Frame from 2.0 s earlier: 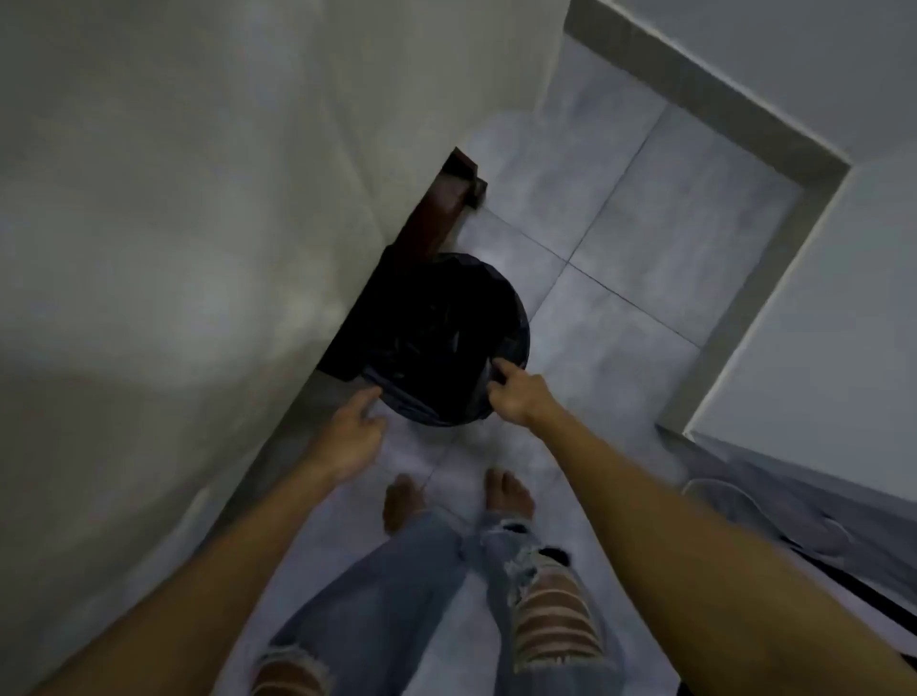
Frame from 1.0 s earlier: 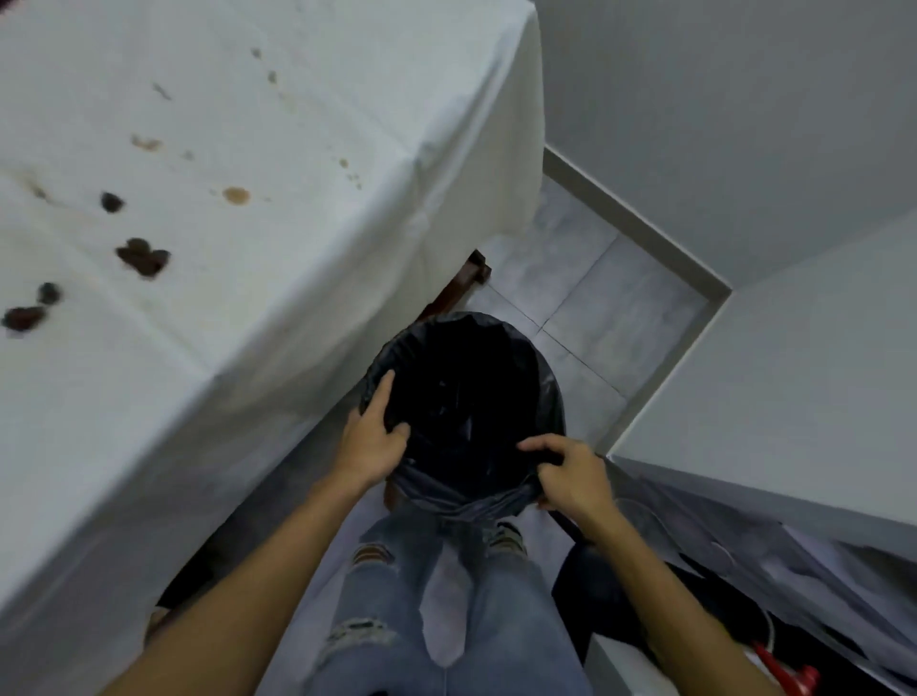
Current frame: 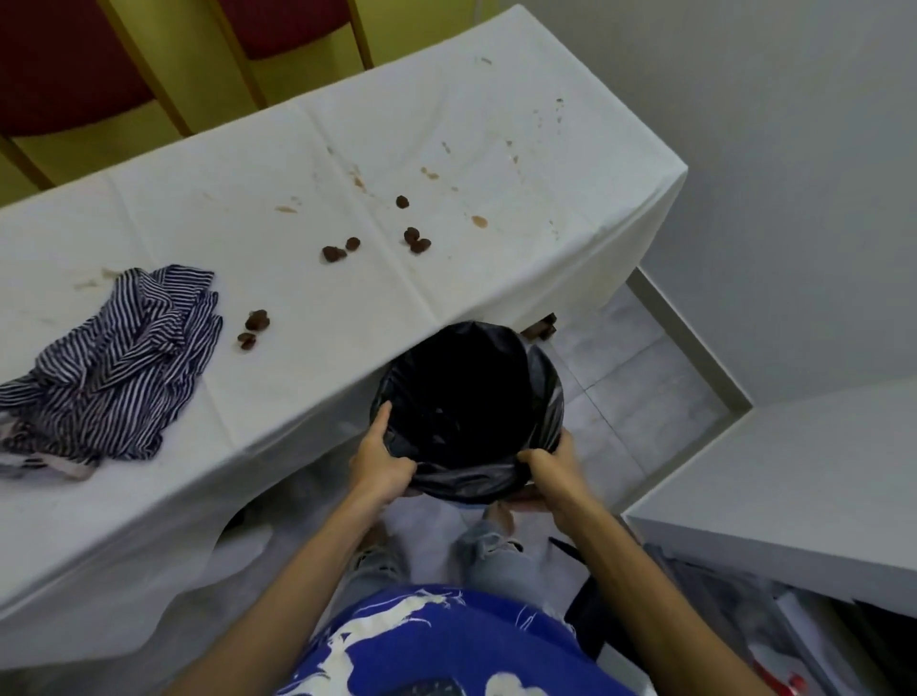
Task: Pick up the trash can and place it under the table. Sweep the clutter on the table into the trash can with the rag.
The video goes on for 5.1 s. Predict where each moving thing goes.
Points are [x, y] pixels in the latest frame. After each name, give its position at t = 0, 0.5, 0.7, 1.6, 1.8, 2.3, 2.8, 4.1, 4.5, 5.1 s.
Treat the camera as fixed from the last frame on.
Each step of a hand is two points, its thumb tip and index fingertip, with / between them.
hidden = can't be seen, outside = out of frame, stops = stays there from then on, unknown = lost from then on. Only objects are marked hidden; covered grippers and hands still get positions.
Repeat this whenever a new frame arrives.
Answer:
trash can with black liner: [467, 412] [439, 412] [446, 409] [448, 404] stops
navy and white striped rag: [122, 369] [122, 369] [122, 369] [120, 366] [122, 371] [205, 352] [280, 362] [332, 345] [270, 351] [300, 357]
left hand: [409, 464]/[388, 399] [367, 457]/[364, 391] [362, 436]/[362, 394] [174, 361]/[113, 302] [150, 363]/[123, 305] [231, 336]/[210, 287] [308, 351]/[290, 295] [337, 344]/[340, 284] [302, 343]/[292, 305] [311, 339]/[303, 279]
right hand: [521, 465]/[540, 424] [462, 493]/[456, 482] [472, 485]/[468, 473] [470, 474]/[463, 466] [474, 472]/[467, 466] [485, 470]/[477, 464] stops

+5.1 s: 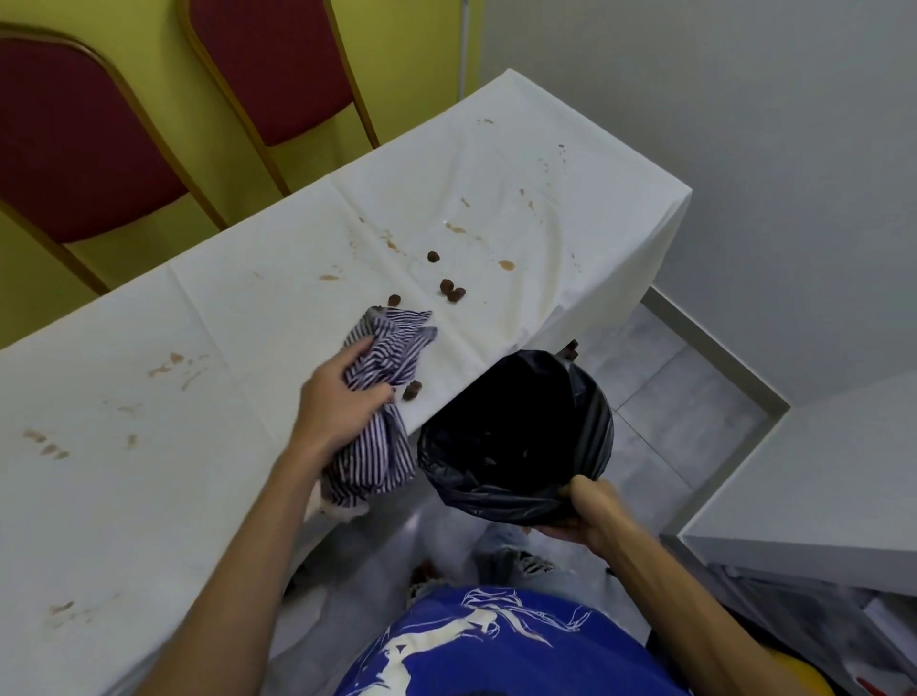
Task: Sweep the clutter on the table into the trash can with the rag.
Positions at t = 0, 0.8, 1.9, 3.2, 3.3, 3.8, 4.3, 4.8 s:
trash can with black liner: [516, 436] [533, 433] [545, 427] [512, 436] [512, 439] [515, 437] [528, 437] [518, 438]
navy and white striped rag: [372, 409] [458, 436] [454, 442] [352, 350] [380, 374] [338, 342] [429, 412] [313, 332]
left hand: [390, 391]/[374, 336] [471, 429]/[461, 374] [466, 441]/[451, 391] [385, 353]/[387, 313] [409, 374]/[417, 333] [367, 322]/[361, 287] [462, 418]/[478, 372] [346, 327]/[339, 290]
right hand: [561, 500]/[553, 498] [562, 495]/[554, 491] [582, 480]/[574, 482] [554, 496]/[545, 488] [553, 498]/[545, 490] [560, 495]/[555, 488] [558, 490]/[552, 481] [563, 496]/[560, 486]

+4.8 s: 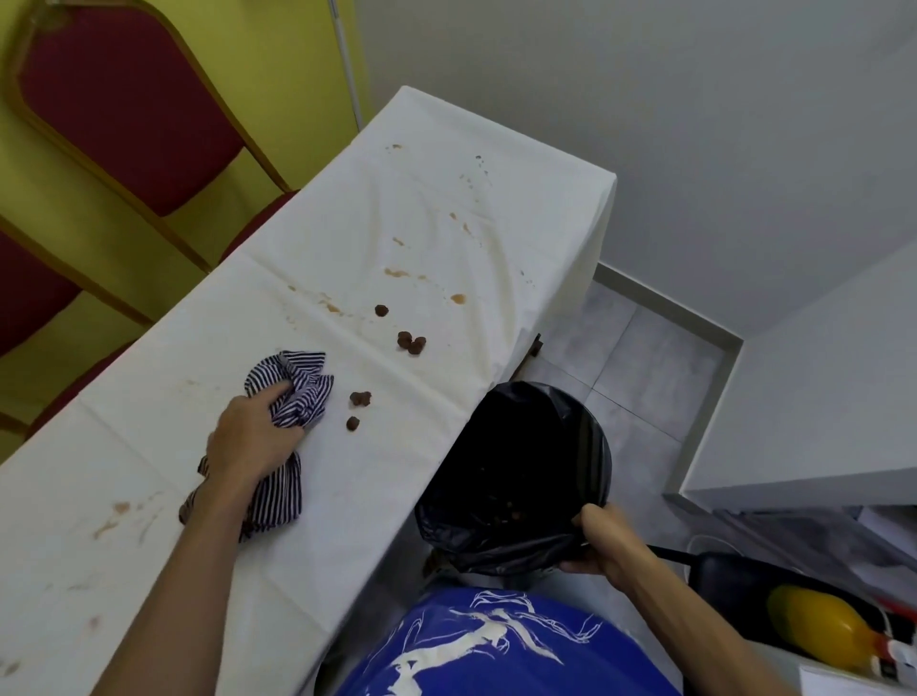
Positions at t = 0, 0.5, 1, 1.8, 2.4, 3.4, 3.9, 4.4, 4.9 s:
navy and white striped rag: [268, 442] [318, 455] [423, 484] [402, 432] [325, 335] [346, 355] [415, 439] [467, 517] [419, 440]
small brown scrap: [360, 397] [393, 414] hidden hidden hidden hidden hidden hidden hidden
left hand: [304, 425]/[284, 384] [370, 444]/[360, 401] [455, 479]/[456, 413] [421, 414]/[427, 361] [321, 294]/[349, 295] [369, 331]/[377, 316] [433, 410]/[440, 392] [495, 517]/[505, 452] [449, 427]/[446, 378]
right hand: [577, 527]/[570, 515] [565, 527]/[557, 520] [568, 523]/[561, 515] [573, 527]/[564, 519] [583, 528]/[573, 520] [577, 524]/[566, 513] [572, 520]/[560, 508] [570, 522]/[558, 518] [570, 545]/[559, 537]

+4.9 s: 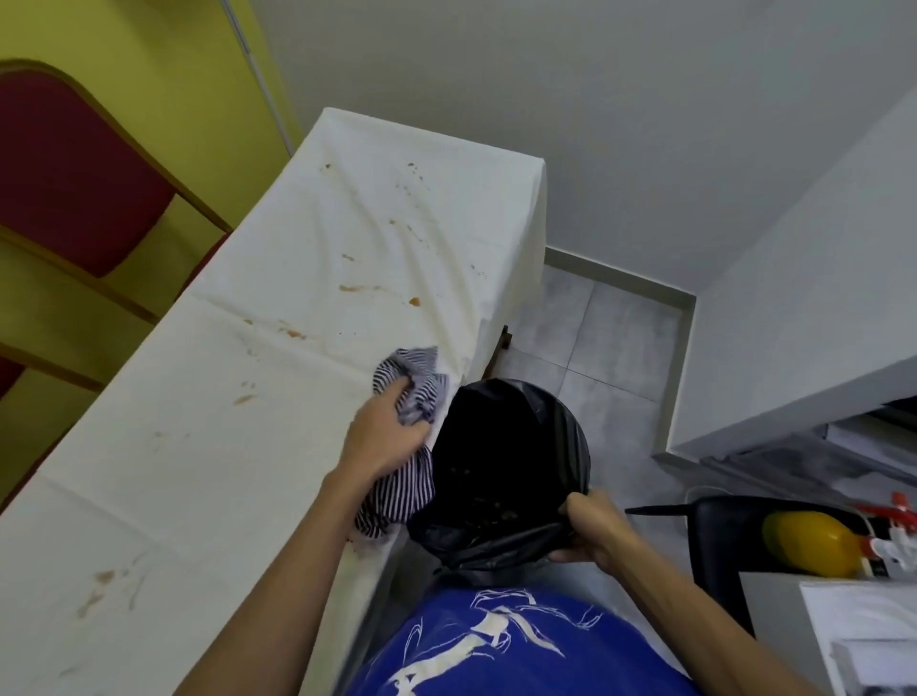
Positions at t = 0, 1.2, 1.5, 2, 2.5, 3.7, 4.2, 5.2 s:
navy and white striped rag: [401, 442] [403, 499] [344, 438] [402, 483] [431, 512] [416, 494] [370, 474] [351, 465]
left hand: [429, 423]/[418, 378] [428, 486]/[440, 425] [371, 408]/[359, 370] [426, 458]/[433, 404] [458, 509]/[475, 455] [432, 446]/[466, 446] [373, 417]/[381, 421] [364, 397]/[367, 381]

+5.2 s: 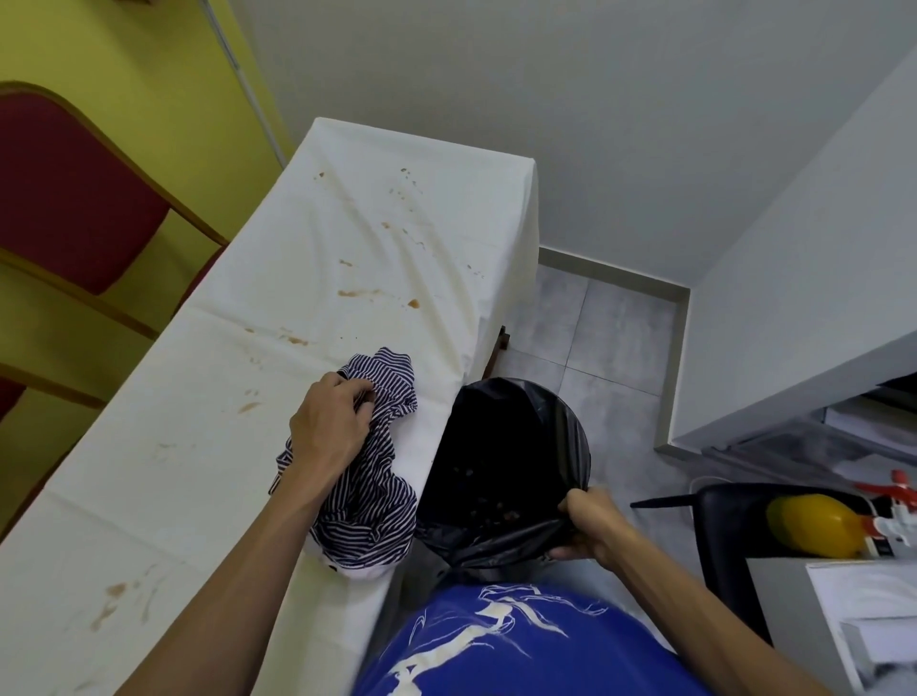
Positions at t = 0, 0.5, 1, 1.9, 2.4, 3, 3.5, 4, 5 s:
trash can with black liner: [503, 475] [507, 475] [509, 476] [510, 487] [531, 450] [614, 350] [604, 344] [550, 370] [546, 380]
left hand: [368, 398]/[370, 383] [475, 446]/[475, 433] [478, 470]/[495, 447] [475, 480]/[484, 468] [491, 453]/[500, 445] [547, 372]/[544, 380] [573, 391]/[570, 389] [534, 410]/[531, 411] [552, 354]/[551, 350]
right hand: [567, 510]/[557, 509] [568, 510]/[558, 510] [569, 514]/[559, 511] [571, 525]/[561, 523] [592, 495]/[586, 491] [677, 393]/[662, 394] [658, 380]/[646, 387] [593, 393]/[586, 392] [570, 343]/[562, 344]

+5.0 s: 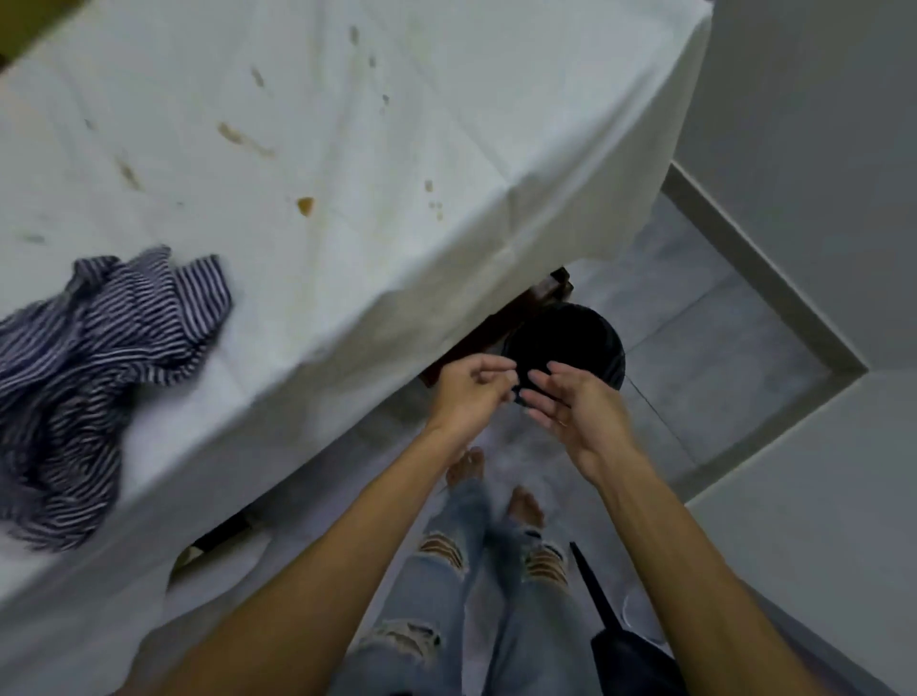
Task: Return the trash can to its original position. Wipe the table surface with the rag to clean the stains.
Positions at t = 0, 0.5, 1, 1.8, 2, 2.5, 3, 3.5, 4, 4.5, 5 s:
navy and white striped rag: [86, 380] [86, 380] [86, 380] [15, 327] [49, 293] [80, 284] [94, 281] [112, 244] [261, 57] [73, 369] [406, 77]
left hand: [511, 378]/[514, 371] [145, 444]/[147, 422] outside outside outside outside outside outside outside outside outside
right hand: [550, 378]/[544, 367] [271, 371]/[253, 364] outside/[31, 475] outside outside outside outside outside [137, 11]/outside outside [291, 7]/outside

